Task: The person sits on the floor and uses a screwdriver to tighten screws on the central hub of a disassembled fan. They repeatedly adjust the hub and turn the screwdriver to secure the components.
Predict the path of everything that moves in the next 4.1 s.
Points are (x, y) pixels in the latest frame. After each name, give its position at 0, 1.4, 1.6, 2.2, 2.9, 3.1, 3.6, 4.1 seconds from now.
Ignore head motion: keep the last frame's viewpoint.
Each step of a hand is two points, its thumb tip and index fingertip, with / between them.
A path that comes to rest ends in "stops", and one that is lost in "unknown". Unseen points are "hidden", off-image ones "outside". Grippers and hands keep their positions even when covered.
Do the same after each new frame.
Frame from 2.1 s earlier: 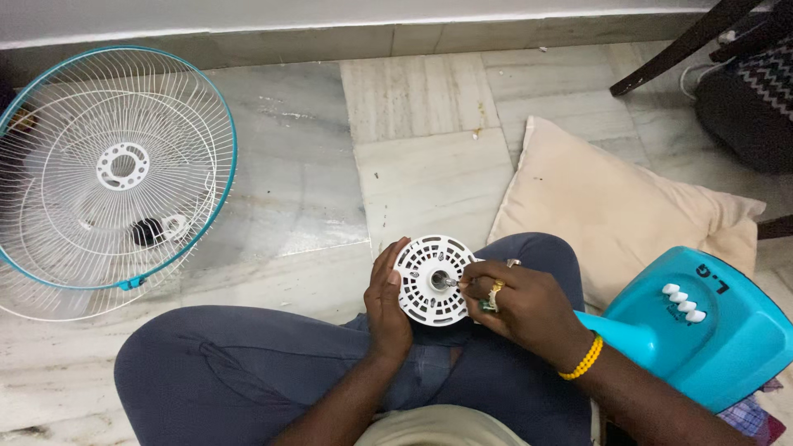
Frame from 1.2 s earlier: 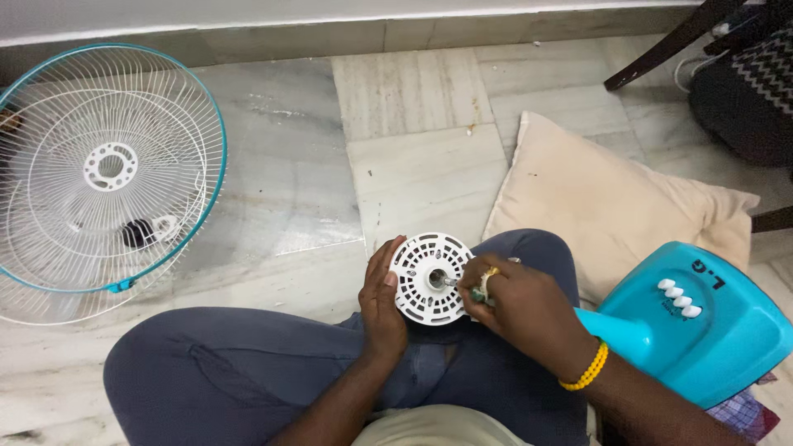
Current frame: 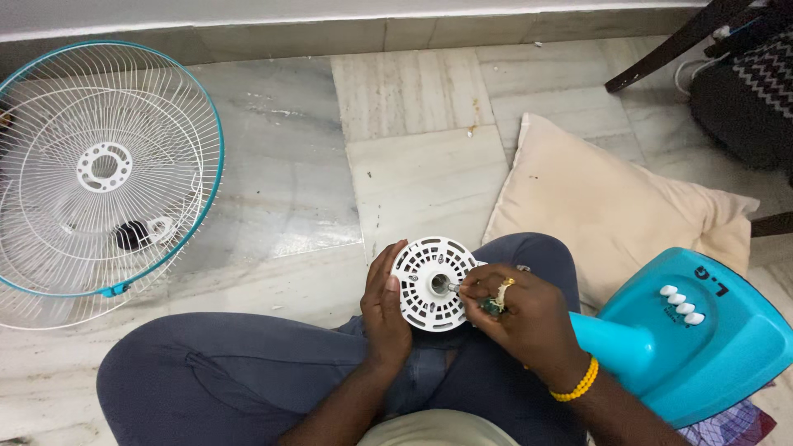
small green screwdriver: (481, 301) (483, 302) (496, 273) (494, 264) (487, 277) (487, 277) (475, 286) (471, 286)
right hand: (465, 303)/(471, 295) (471, 311)/(463, 288) (493, 284)/(475, 268) (500, 271)/(495, 247) (487, 286)/(484, 260) (483, 288)/(482, 263) (482, 295)/(474, 266) (482, 295)/(478, 275)

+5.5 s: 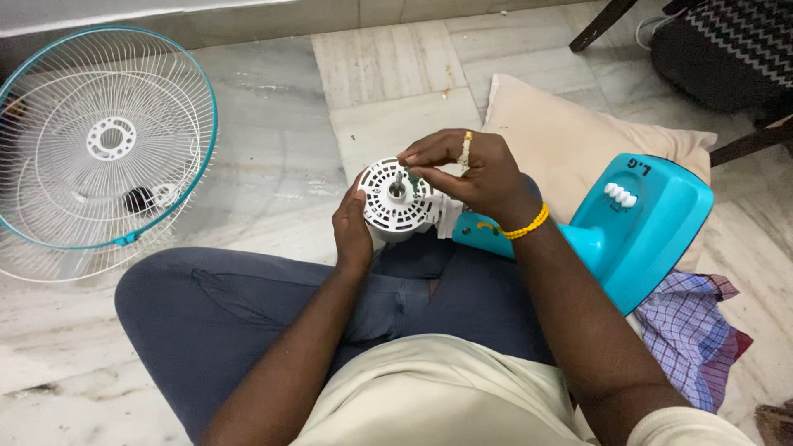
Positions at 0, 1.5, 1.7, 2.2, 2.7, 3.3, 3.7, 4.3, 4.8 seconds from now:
right hand: (414, 175)/(412, 161) (413, 195)/(407, 174) (418, 188)/(415, 172) (415, 189)/(412, 167) (416, 188)/(413, 171) (421, 189)/(412, 169) (426, 194)/(417, 174) (433, 185)/(429, 165) (433, 186)/(427, 166)

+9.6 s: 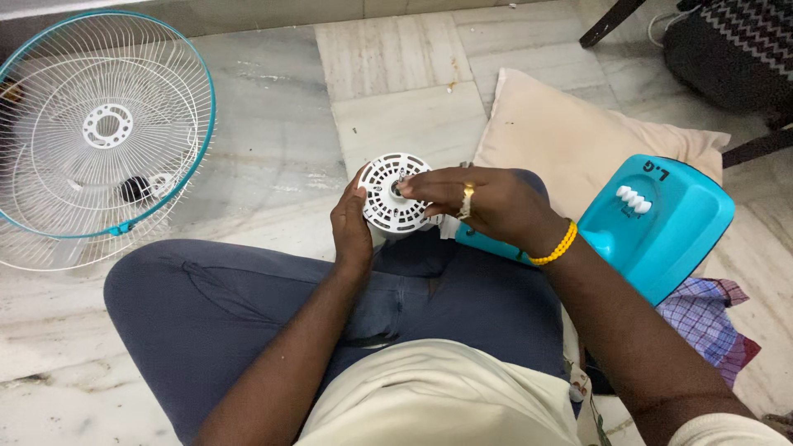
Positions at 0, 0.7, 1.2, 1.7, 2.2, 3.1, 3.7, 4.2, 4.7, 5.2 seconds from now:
small green screwdriver: (406, 188) (431, 184) stops
right hand: (428, 210)/(410, 194) (438, 186)/(431, 169) (442, 183)/(431, 169) stops

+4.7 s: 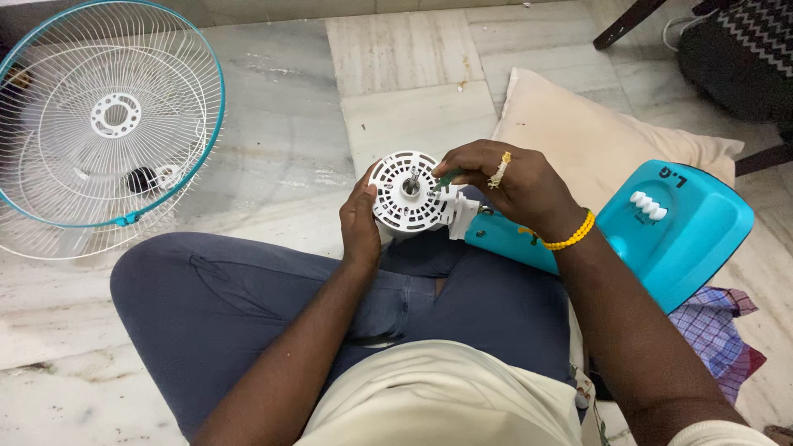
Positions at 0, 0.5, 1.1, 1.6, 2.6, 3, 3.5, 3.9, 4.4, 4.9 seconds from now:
right hand: (457, 178)/(445, 165) (453, 178)/(443, 166) (464, 163)/(458, 157) (455, 177)/(449, 163) (469, 183)/(464, 173) (468, 179)/(463, 169) (470, 177)/(463, 165) (468, 178)/(460, 165) stops

